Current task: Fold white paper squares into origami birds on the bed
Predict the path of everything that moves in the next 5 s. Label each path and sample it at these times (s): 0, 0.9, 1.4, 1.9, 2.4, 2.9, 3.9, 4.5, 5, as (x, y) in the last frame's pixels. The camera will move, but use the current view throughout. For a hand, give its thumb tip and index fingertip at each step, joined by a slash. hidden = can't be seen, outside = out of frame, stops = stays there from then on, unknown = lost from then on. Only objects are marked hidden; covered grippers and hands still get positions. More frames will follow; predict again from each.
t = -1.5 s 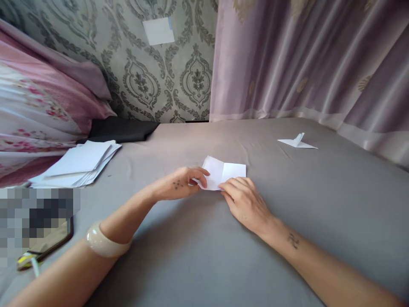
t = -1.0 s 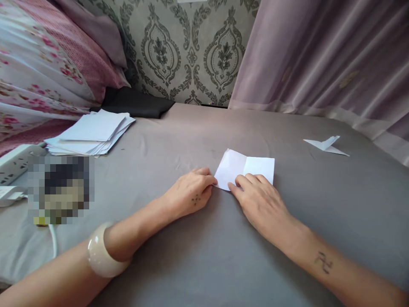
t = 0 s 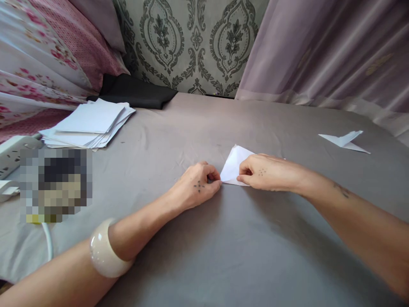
partly folded white paper square: (237, 164) (238, 162) (249, 166) (251, 165) (244, 164) (243, 164) (241, 165) (239, 166) (238, 164)
left hand: (217, 182)/(219, 185) (226, 185)/(235, 192) (244, 196)/(240, 191) (242, 198)/(246, 187) (237, 197)/(245, 186) (227, 184)/(227, 173) (221, 177)/(227, 173) (212, 165)/(216, 162) (216, 171)/(223, 170)
right hand: (242, 178)/(253, 184) (244, 179)/(250, 182) (281, 176)/(266, 166) (277, 185)/(262, 181) (267, 197)/(248, 182) (259, 206)/(247, 185) (236, 210)/(236, 185) (228, 209)/(232, 182) (209, 212)/(221, 183)

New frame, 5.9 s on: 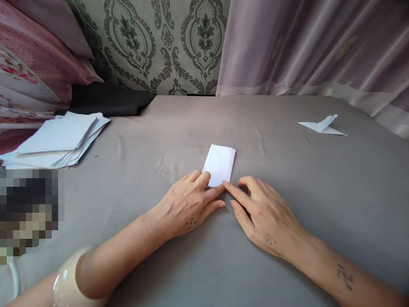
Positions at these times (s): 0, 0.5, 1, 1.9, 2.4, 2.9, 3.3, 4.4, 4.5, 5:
partly folded white paper square: (219, 165) (220, 166) (228, 173) (225, 166) (227, 162) (228, 160) (228, 158) (229, 155) stops
left hand: (224, 204)/(224, 188) (199, 165)/(199, 175) (223, 204)/(243, 185) (224, 191)/(236, 180) (232, 190)/(233, 191) (237, 190)/(240, 190) (250, 183)/(240, 190) (249, 176)/(240, 183) stops
right hand: (237, 201)/(227, 184) (245, 201)/(235, 193) (238, 197)/(244, 171) (266, 184)/(253, 183) (265, 194)/(242, 174) (283, 192)/(258, 188) (268, 189)/(262, 193) (266, 184)/(262, 191) (265, 185)/(263, 191) (272, 181)/(266, 179)

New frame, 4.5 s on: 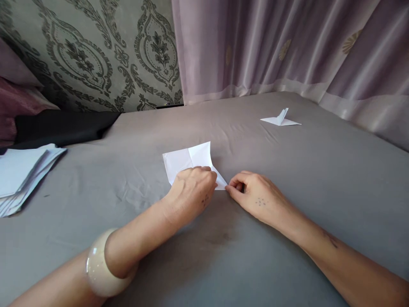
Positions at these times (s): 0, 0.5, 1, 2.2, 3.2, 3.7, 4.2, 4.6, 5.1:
left hand: (213, 182)/(208, 191) (212, 184)/(208, 191) (210, 184)/(207, 193) (187, 185)/(185, 186) (200, 172)/(190, 179) (201, 172)/(190, 178) (190, 183)/(195, 181) (174, 187)/(181, 190) (138, 203)/(157, 195)
right hand: (232, 187)/(232, 194) (236, 182)/(232, 182) (234, 188)/(221, 187) (216, 204)/(215, 199) (203, 203)/(206, 185) (202, 207)/(205, 188) (208, 201)/(213, 193) (204, 196)/(196, 189) (193, 197)/(187, 197)

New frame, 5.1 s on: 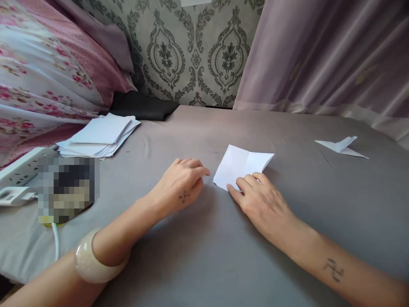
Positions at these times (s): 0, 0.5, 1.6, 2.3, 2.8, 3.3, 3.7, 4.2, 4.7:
partly folded white paper square: (242, 167) (240, 164) (230, 163) (229, 163) (229, 163) (233, 164) (235, 166) (242, 165) (238, 162)
left hand: (199, 179)/(210, 179) (205, 198)/(212, 197) (213, 180)/(212, 189) (205, 175)/(210, 177) (222, 188)/(232, 190) (228, 189)/(232, 189) (235, 196)/(235, 186) (233, 197)/(238, 183) (233, 200)/(239, 185)
right hand: (241, 191)/(233, 189) (239, 187)/(240, 197) (234, 177)/(244, 177) (235, 177)/(243, 177) (236, 178)/(239, 181) (238, 178)/(241, 177) (243, 169)/(241, 172) (263, 187)/(251, 183) (251, 190)/(238, 182)

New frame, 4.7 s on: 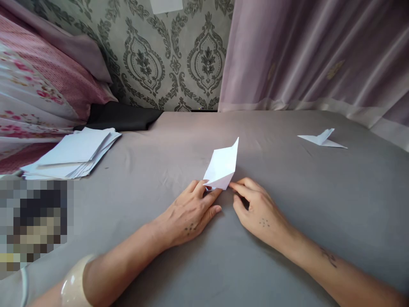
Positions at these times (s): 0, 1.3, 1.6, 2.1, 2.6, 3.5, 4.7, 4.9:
partly folded white paper square: (223, 167) (223, 170) (222, 170) (221, 170) (220, 169) (217, 169) (212, 170) (213, 170)
left hand: (220, 208)/(226, 190) (212, 186)/(208, 176) (212, 183)/(209, 175) (212, 183)/(208, 175) (211, 183)/(208, 175) (207, 185)/(204, 177) (189, 177)/(189, 174) (189, 180)/(192, 179)
right hand: (238, 195)/(225, 188) (245, 205)/(225, 184) (246, 206)/(225, 185) (245, 203)/(222, 192) (244, 201)/(222, 192) (236, 202)/(217, 191) (208, 211)/(202, 192) (221, 209)/(213, 196)

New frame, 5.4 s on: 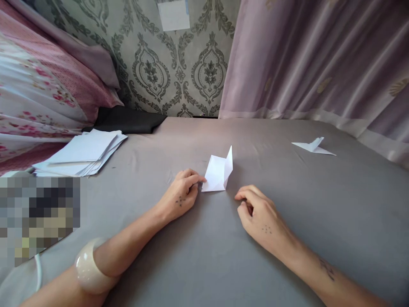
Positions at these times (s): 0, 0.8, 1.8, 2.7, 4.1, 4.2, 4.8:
left hand: (195, 185)/(207, 183) (228, 205)/(234, 199) (221, 198)/(236, 192) (230, 201)/(231, 204) (238, 191)/(232, 198) stops
right hand: (244, 203)/(236, 201) (245, 199)/(238, 195) (245, 184)/(249, 185) (259, 200)/(242, 200) (251, 201)/(249, 202) (252, 200)/(249, 203) (248, 196)/(250, 200)

